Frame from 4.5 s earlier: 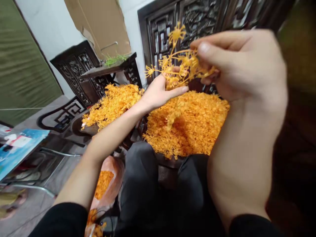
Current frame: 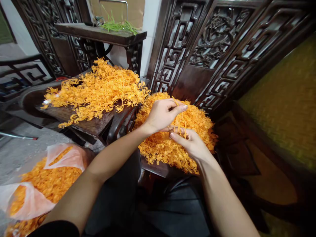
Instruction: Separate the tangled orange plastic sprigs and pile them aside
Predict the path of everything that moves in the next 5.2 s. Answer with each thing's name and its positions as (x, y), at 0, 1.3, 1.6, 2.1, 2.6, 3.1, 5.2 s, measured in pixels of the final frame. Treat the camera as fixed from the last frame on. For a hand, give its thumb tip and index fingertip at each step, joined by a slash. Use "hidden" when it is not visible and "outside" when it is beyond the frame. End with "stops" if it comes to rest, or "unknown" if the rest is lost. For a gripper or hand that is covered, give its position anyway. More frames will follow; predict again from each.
orange plastic sprig with long stem: (176, 126) (214, 138) (210, 138) (216, 143) (194, 140) (195, 133) hidden
left hand: (187, 106)/(184, 112) (200, 127)/(198, 130) (192, 132)/(199, 139) (194, 126)/(211, 128) (184, 141)/(186, 142) (185, 139)/(192, 140) (168, 125)/(159, 127)
right hand: (170, 134)/(169, 139) (203, 146)/(202, 141) (203, 152)/(193, 141) (202, 138)/(204, 141) (198, 147)/(193, 146) (197, 122)/(190, 109) unknown

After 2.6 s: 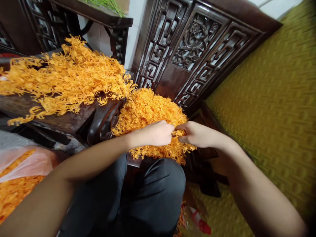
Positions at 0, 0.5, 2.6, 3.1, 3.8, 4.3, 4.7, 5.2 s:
orange plastic sprig with long stem: (178, 133) (180, 126) hidden hidden hidden hidden hidden hidden
left hand: (169, 134)/(171, 135) (174, 132)/(179, 133) (155, 121)/(146, 122) (159, 127)/(150, 127) (159, 122)/(150, 126) (158, 119)/(149, 128) (155, 114)/(150, 122) (156, 117)/(151, 126)
right hand: (181, 139)/(176, 139) (181, 117)/(175, 105) unknown

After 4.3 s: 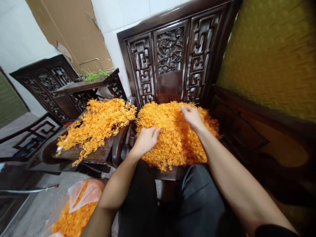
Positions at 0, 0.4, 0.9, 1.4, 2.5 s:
left hand: (160, 129)/(156, 139) (156, 126)/(156, 134) (158, 128)/(158, 137) (156, 122)/(155, 131) (158, 119)/(151, 122)
right hand: (178, 103)/(178, 110) (155, 116)/(156, 111) (181, 102)/(181, 110) (178, 102)/(171, 104) (172, 110)/(176, 109)

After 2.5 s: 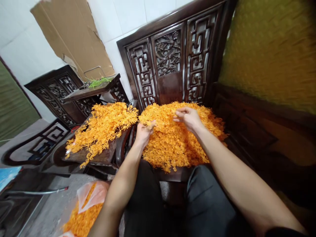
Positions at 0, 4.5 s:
small clump of orange plastic sprigs: (147, 122) (139, 141)
left hand: (159, 121)/(153, 123) (156, 134)/(153, 141)
right hand: (173, 110)/(177, 109) (172, 215)/(177, 215)

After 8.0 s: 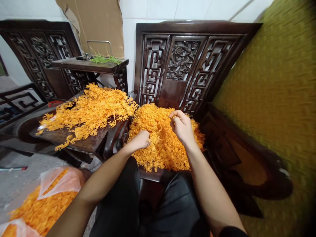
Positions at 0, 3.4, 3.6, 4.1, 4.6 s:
left hand: (148, 142)/(147, 144) (152, 121)/(153, 123) (153, 119)/(153, 122) (152, 117)/(150, 120) unknown
right hand: (172, 119)/(169, 117) (156, 123)/(162, 127) (153, 122)/(162, 130) (157, 129)/(166, 139) (166, 124)/(167, 128)

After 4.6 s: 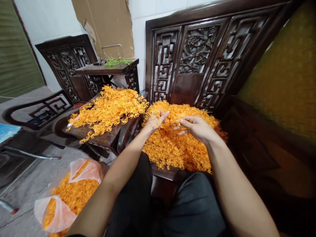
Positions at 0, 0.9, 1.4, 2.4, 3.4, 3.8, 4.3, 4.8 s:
thin orange plastic sprig: (170, 122) (167, 121) (169, 125) (173, 118) (166, 122) (172, 120) (172, 122) (181, 120)
right hand: (177, 119)/(179, 124) (173, 115)/(174, 114) (165, 117)/(162, 114) (181, 110)/(184, 109) (169, 119)/(167, 120) (186, 114)/(183, 111) (176, 112)/(176, 114) (207, 104)/(204, 104)

